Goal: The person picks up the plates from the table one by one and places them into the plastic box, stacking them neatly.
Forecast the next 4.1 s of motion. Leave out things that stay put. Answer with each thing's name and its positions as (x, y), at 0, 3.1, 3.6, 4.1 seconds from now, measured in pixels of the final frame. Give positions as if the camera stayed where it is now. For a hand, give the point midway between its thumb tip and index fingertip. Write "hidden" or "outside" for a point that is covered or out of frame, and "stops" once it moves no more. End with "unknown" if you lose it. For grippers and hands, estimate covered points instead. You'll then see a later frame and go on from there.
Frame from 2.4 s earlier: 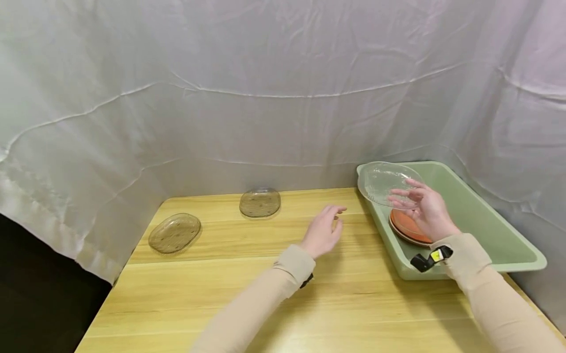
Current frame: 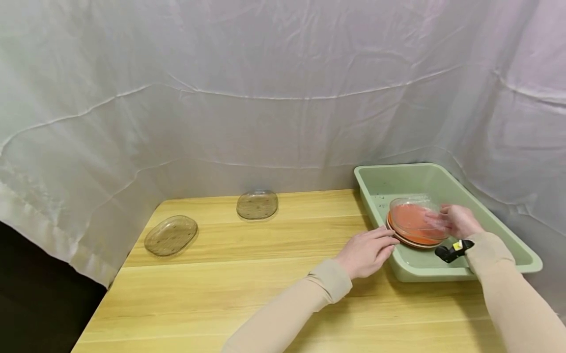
left hand: (397, 244) (386, 239) (333, 223) (280, 213)

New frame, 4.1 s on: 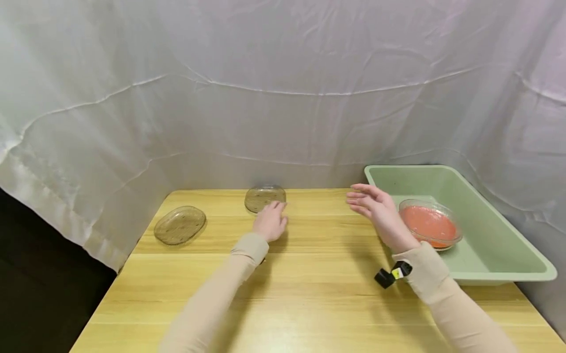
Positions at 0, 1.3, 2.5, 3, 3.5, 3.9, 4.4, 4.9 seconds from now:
smoky speckled glass plate: (265, 198) (265, 200) (285, 215) (295, 236) stops
left hand: (288, 209) (267, 217) (275, 227) (278, 231) (276, 223) (279, 233) stops
right hand: (355, 192) (322, 222) (328, 222) (324, 222) (325, 222) (325, 222) (326, 224) (328, 225)

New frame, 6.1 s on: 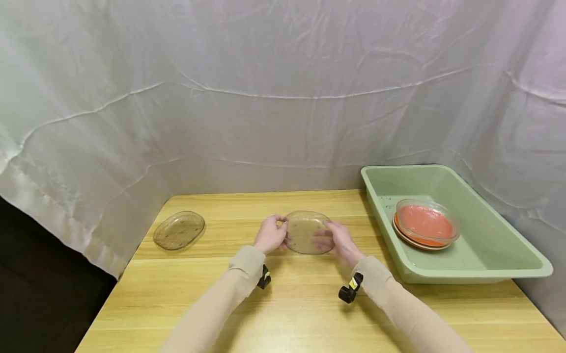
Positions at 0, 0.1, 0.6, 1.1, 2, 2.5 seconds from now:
smoky speckled glass plate: (309, 232) (310, 232) (311, 233) (313, 233) (339, 209) (369, 197)
left hand: (291, 222) (292, 222) (292, 221) (289, 218) (294, 211) (323, 210)
right hand: (325, 222) (325, 223) (327, 226) (331, 225) (357, 204) (391, 194)

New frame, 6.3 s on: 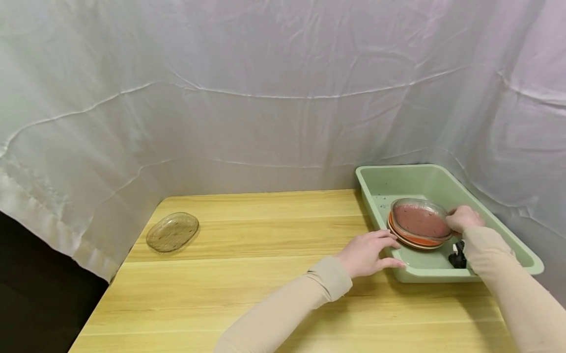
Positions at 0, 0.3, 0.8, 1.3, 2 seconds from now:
left hand: (404, 257) (404, 257) (404, 257) (393, 247) unknown

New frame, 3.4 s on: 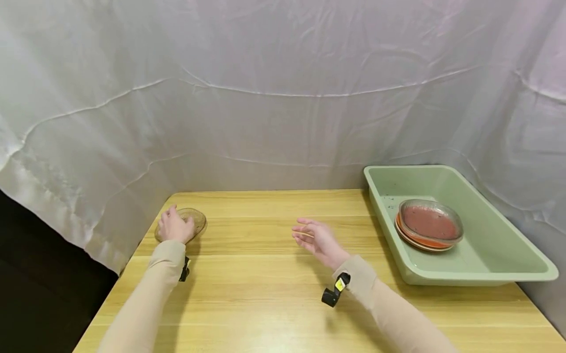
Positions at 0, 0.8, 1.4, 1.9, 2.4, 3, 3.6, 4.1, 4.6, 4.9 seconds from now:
amber textured glass plate: (183, 225) (182, 226) (184, 226) (197, 224) (223, 226) (245, 232) (242, 233) (243, 232) (246, 234) (248, 234)
left hand: (184, 210) (180, 227) (183, 230) (197, 227) (222, 226) (244, 228) (227, 220) (230, 227) stops
right hand: (300, 225) (290, 234) (291, 235) (292, 235) (294, 235) stops

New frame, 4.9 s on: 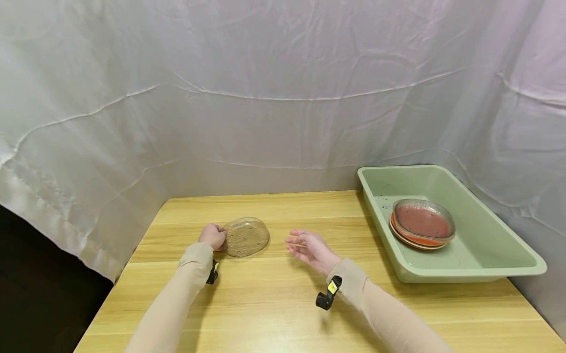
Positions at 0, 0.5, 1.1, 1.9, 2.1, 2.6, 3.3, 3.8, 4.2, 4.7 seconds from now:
amber textured glass plate: (244, 237) (253, 238) (265, 237) (284, 232) (288, 233) (296, 236) (299, 239) (303, 239) (307, 237) (318, 229)
left hand: (228, 234) (238, 233) (249, 228) (268, 221) (272, 222) (279, 222) (283, 226) (282, 225) (280, 223) (280, 220)
right hand: (293, 238) (298, 239) (306, 239) (315, 231) (315, 228) (313, 225) (312, 229) (316, 230) (322, 229) (333, 222)

